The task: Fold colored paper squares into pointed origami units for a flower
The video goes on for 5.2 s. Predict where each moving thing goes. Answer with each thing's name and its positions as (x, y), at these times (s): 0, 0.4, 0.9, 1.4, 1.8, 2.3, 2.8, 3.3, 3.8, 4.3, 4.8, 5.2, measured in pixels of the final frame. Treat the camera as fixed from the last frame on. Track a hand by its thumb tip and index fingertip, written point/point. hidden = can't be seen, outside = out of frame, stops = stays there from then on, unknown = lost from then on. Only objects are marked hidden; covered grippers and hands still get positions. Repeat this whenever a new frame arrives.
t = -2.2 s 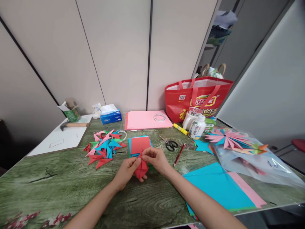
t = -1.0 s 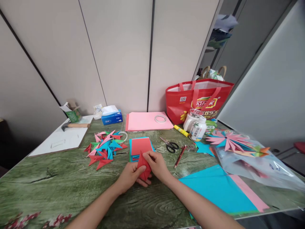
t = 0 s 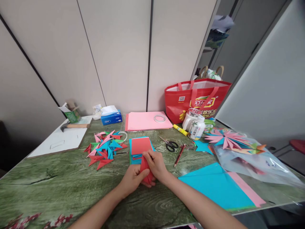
red folded origami unit: (146, 170) (142, 167) (140, 162) (141, 162) (140, 162) (141, 162) (140, 163) (141, 164) (139, 156) (139, 157) (140, 158) (140, 161)
left hand: (151, 171)/(153, 178) (147, 163)/(147, 173) (139, 158)/(139, 157) (141, 159)/(138, 162) (140, 159)/(136, 154) (138, 160)/(139, 155) (139, 160)/(139, 160) (139, 162)/(139, 164) (138, 157)/(136, 149) (139, 159)/(136, 156) (140, 160)/(137, 160) (140, 160)/(138, 161)
right hand: (144, 153)/(148, 163) (143, 156)/(147, 164) (143, 155)/(142, 153) (142, 157)/(146, 155) (142, 160)/(143, 158) (141, 159)/(141, 157) (141, 159)/(140, 158) (142, 160)/(142, 164) (144, 160)/(140, 158) (142, 160)/(145, 158) (141, 160)/(142, 159) (141, 160)/(143, 157)

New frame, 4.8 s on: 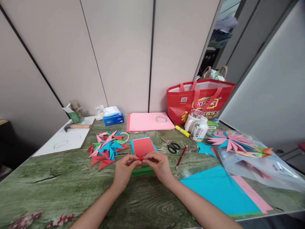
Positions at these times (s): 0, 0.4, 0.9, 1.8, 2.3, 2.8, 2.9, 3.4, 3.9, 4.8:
red folded origami unit: (141, 159) (141, 162) (140, 163) (139, 158) (135, 155) (133, 156) (134, 157) (137, 161) (136, 162) (137, 165)
left hand: (141, 161)/(139, 160) (141, 161)/(140, 161) (143, 163)/(140, 162) (141, 160)/(140, 160) (138, 156)/(137, 157) (136, 155)/(137, 154) (137, 155)/(138, 154) (141, 160)/(142, 158) (138, 161)/(139, 159) (140, 164)/(141, 161)
right hand: (143, 161)/(143, 160) (142, 161)/(145, 158) (142, 161)/(145, 163) (142, 162)/(143, 163) (148, 150)/(148, 147) (234, 128)/(233, 118) (161, 142)/(159, 139) (142, 162)/(144, 162) (143, 163)/(142, 162) (141, 162)/(146, 169)

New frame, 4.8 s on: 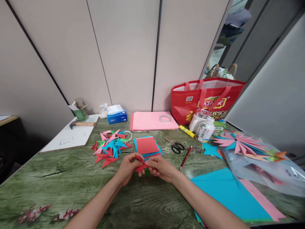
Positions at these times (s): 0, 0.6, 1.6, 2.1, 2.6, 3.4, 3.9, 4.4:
red folded origami unit: (141, 163) (142, 162) (146, 159) stops
left hand: (144, 163)/(144, 160) (144, 159)/(143, 156) (148, 160)/(144, 160) (145, 156)/(144, 165) (144, 157)/(145, 162) (145, 157)/(145, 163) (148, 159)/(146, 166) (146, 158)/(146, 164)
right hand: (145, 161)/(149, 168) (144, 162)/(146, 170) (146, 160)/(148, 162) (146, 159)/(150, 162) (146, 158)/(151, 162) (147, 156)/(150, 161) (147, 157)/(148, 160) (147, 158)/(148, 161)

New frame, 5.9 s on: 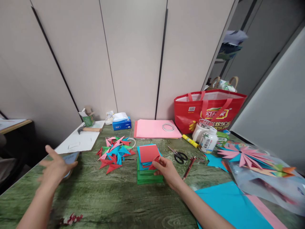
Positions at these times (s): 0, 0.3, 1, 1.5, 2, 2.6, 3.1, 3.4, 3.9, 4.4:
red folded origami unit: (155, 163) (156, 162) (154, 165) (155, 165) (155, 166) (149, 165) (149, 162) (148, 165) (152, 163) (152, 160)
smartphone: (68, 163) (84, 145) (80, 152) (83, 147) (82, 149) (84, 145) stops
left hand: (82, 157)/(44, 147) (94, 144)/(67, 132) (72, 158)/(78, 158) (80, 155)/(81, 153) (75, 151)/(81, 157) (148, 168)/(146, 162) (149, 163)/(150, 162) (150, 164)/(149, 166) (149, 163)/(148, 163) (149, 165)/(148, 156)
right hand: (153, 162)/(155, 166) (153, 161)/(155, 164) (152, 163)/(154, 167) (153, 163)/(156, 167) (153, 164)/(157, 169) (148, 166)/(151, 161) (152, 162)/(152, 159) (152, 163)/(152, 165) (149, 166)/(150, 163) (153, 162)/(153, 158)

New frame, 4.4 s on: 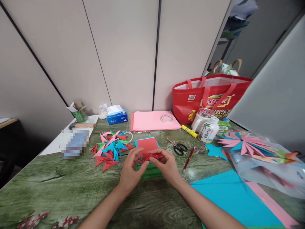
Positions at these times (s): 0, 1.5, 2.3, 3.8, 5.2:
red paper square: (148, 144) (148, 144) (148, 144) (148, 144) (148, 151)
left hand: (147, 162)/(145, 152) (146, 162)/(145, 164) (147, 166)/(148, 164) (148, 165)/(148, 171) (141, 155)/(140, 158)
right hand: (151, 159)/(151, 154) (149, 164)/(147, 163) (149, 166)/(150, 159) (151, 161)/(153, 156) (154, 157)/(152, 158)

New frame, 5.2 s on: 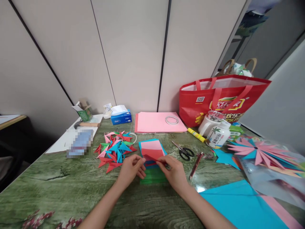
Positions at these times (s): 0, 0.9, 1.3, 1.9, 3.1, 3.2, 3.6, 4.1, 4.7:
red paper square: (152, 155) (149, 167) (149, 169) (151, 169) (152, 168) (152, 169) (152, 168) (153, 168) (153, 170)
right hand: (159, 162)/(157, 163) (152, 170)/(151, 167) (153, 168)/(148, 164) (154, 168)/(149, 163) (156, 168)/(152, 161) (156, 168)/(153, 162) (157, 166)/(153, 162) (158, 164)/(152, 162) (155, 166)/(152, 167)

